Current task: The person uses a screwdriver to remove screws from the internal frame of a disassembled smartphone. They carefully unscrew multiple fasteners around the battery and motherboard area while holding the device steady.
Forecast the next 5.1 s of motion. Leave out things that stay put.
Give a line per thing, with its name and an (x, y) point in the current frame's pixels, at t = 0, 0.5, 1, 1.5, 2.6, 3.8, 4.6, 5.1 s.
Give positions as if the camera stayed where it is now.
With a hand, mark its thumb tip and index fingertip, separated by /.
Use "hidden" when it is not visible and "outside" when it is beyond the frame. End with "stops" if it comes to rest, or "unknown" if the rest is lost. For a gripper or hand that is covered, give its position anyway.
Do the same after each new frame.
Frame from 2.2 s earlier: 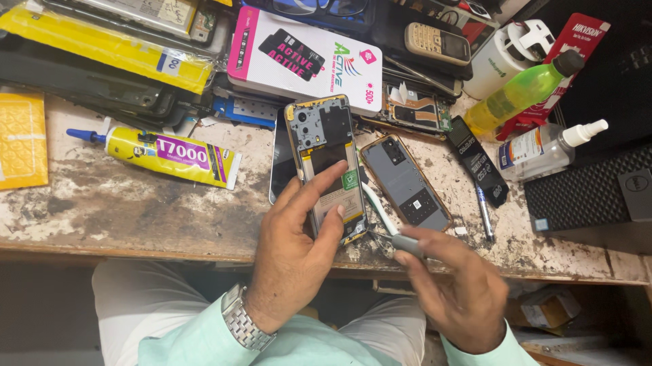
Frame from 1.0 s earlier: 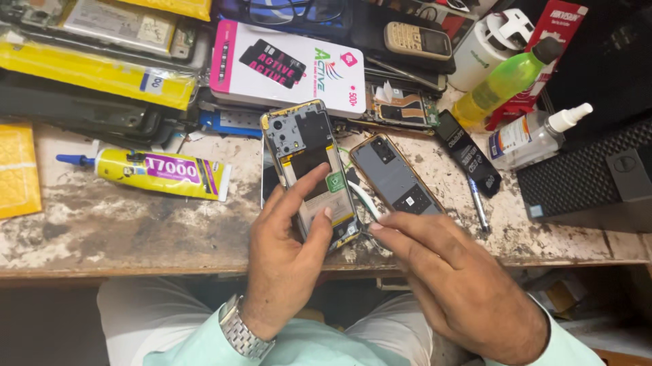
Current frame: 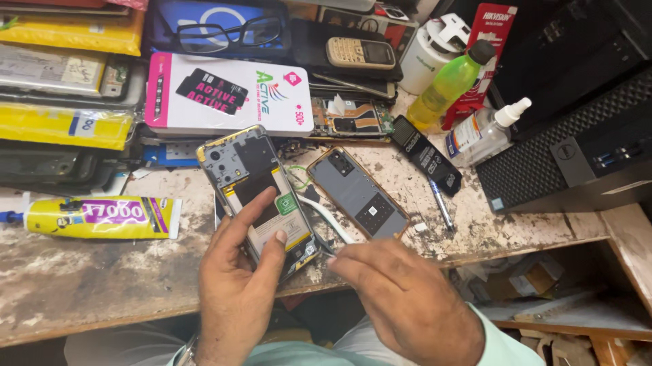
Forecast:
opened smartphone with exposed battery: (260, 203) (257, 197) (265, 202) (264, 204) (272, 213) (264, 204) (262, 203) (258, 201)
gray precision screwdriver: (339, 257) (343, 253) (417, 205) (412, 204) (345, 242) (350, 272) (309, 269) (319, 264)
left hand: (281, 235)/(272, 191) (280, 234)/(272, 191) (282, 238)/(281, 196) (284, 232)/(289, 211) (288, 236)/(295, 229) (271, 238)/(280, 196) (269, 235)/(280, 193) (265, 234)/(275, 193)
right hand: (347, 276)/(342, 255) (355, 277)/(347, 249) (412, 207)/(414, 196) (402, 206)/(403, 196) (345, 256)/(345, 243) (353, 289)/(349, 274) (320, 292)/(305, 273) (332, 283)/(331, 249)

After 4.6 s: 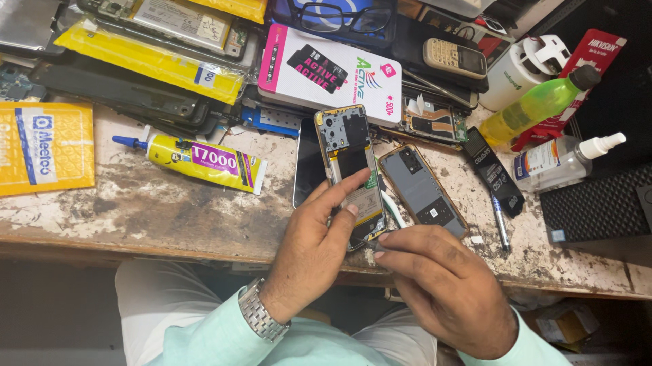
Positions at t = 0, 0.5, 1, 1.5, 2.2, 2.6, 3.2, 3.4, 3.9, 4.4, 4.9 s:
gray precision screwdriver: (386, 247) (392, 246) (391, 243) (390, 237) (402, 235) (409, 248) (402, 244) (406, 248) (404, 240) (403, 247) (408, 241)
right hand: (390, 272)/(385, 249) (401, 267)/(406, 234) (400, 267)/(405, 237) (388, 263)/(393, 228) (403, 249)/(402, 226) (407, 258)/(409, 239) (405, 263)/(404, 242) (410, 267)/(410, 237) (410, 256)/(423, 245) (406, 261)/(414, 234) (404, 259)/(415, 234)

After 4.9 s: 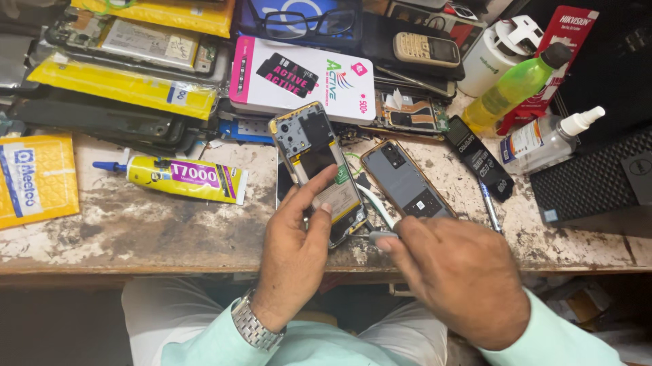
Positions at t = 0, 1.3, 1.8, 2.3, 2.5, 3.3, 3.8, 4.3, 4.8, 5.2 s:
opened smartphone with exposed battery: (318, 175) (324, 174) (337, 195) (332, 193) (334, 194) (336, 197) (345, 206) (344, 207) (344, 191) (363, 172)
gray precision screwdriver: (386, 238) (464, 213) (467, 209) (427, 219) (408, 223) (401, 231) (428, 200) (419, 196) (445, 188) (448, 190)
left hand: (326, 208)/(335, 170) (330, 212)/(334, 175) (344, 211)/(346, 179) (351, 213)/(354, 203) (353, 219)/(354, 205) (349, 216)/(353, 210) (341, 221)/(317, 148) (340, 223)/(315, 149) (340, 226)/(318, 147) (360, 226)/(356, 166)
right hand: (383, 256)/(392, 230) (456, 221)/(463, 205) (456, 210)/(462, 201) (425, 230)/(441, 216) (405, 234)/(420, 220) (400, 244)/(412, 230) (426, 213)/(438, 201) (415, 209)/(425, 195) (443, 200)/(451, 178) unknown

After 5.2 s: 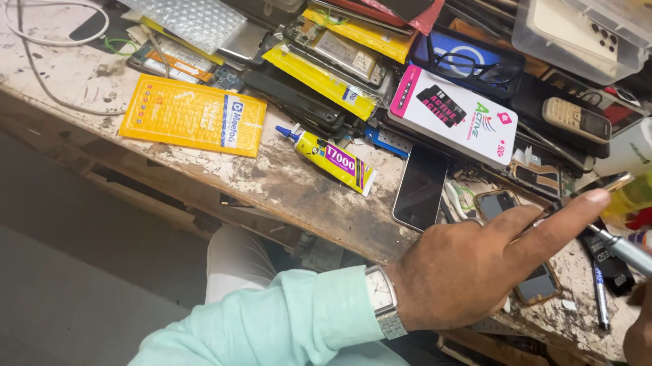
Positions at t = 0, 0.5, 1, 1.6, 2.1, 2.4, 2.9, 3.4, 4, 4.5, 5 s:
opened smartphone with exposed battery: (563, 206) (519, 230) (508, 221) (505, 222) (514, 233) (461, 226) (464, 230) stops
gray precision screwdriver: (607, 261) (616, 264) (618, 242) (620, 234) (633, 249) outside (590, 239) (586, 237) (543, 252) (537, 254) (538, 255)
left hand: (525, 253)/(576, 198) (507, 251)/(494, 171) (502, 244)/(495, 200) (503, 244)/(495, 201) (505, 248)/(499, 206) (463, 240)/(452, 200) (462, 243)/(453, 183) (464, 243)/(471, 227) (476, 242)/(480, 232) (472, 241)/(477, 239) (472, 239)/(476, 238)

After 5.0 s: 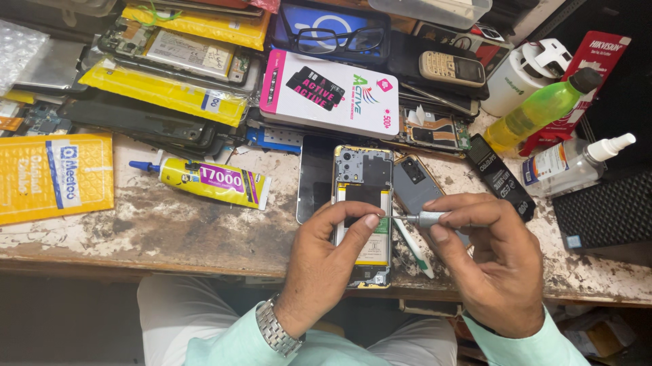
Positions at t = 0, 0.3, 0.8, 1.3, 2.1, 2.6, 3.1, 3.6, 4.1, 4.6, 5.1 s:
opened smartphone with exposed battery: (362, 217) (361, 215) (360, 215) (361, 215) (363, 216) (352, 203) (354, 202) (353, 201) stops
gray precision screwdriver: (433, 219) (434, 221) (434, 221) (433, 220) (434, 222) (426, 256) (414, 255) (419, 252) (415, 253) (412, 251) (409, 249)
left hand: (373, 221)/(378, 217) (374, 221)/(377, 215) (372, 218)/(376, 216) (371, 217)/(376, 215) (370, 218)/(376, 216) (363, 212)/(367, 211) stops
right hand: (437, 234)/(450, 219) (436, 236)/(446, 224) (436, 235)/(447, 224) (435, 236)/(447, 224) (435, 238)/(447, 227) (431, 272)/(437, 260) (420, 269)/(425, 253) (431, 273)/(442, 252) (430, 270)/(432, 244) (420, 267)/(427, 242) (414, 269)/(419, 236)

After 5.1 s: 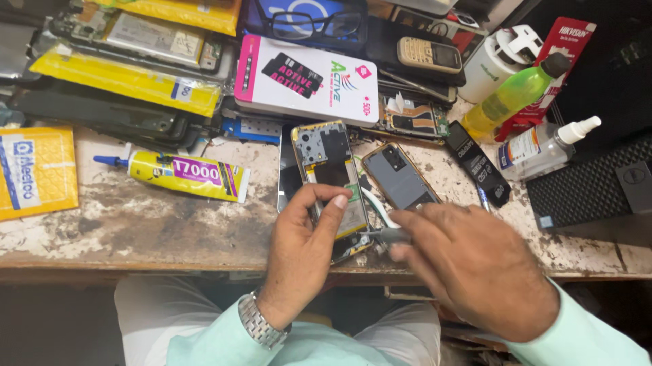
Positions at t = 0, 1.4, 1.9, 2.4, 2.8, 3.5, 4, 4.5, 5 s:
opened smartphone with exposed battery: (331, 190) (343, 196) (344, 197) (345, 200) (331, 187) (335, 188) (330, 185) stops
gray precision screwdriver: (393, 236) (406, 219) (405, 219) (407, 218) (396, 246) (385, 246) (387, 240) (376, 233) (371, 238)
left hand: (344, 201)/(351, 199) (350, 208)/(359, 202) (352, 208)/(359, 204) (352, 210)/(360, 196) (336, 217)/(345, 173) (338, 217)/(348, 176) (339, 215)/(345, 170) stops
right hand: (399, 256)/(403, 223) (404, 228)/(408, 209) (403, 228)/(407, 209) (407, 230)/(413, 211) (401, 262)/(399, 241) (387, 267)/(388, 238) (400, 264)/(403, 231) (397, 259)/(383, 223) (391, 263)/(378, 229)

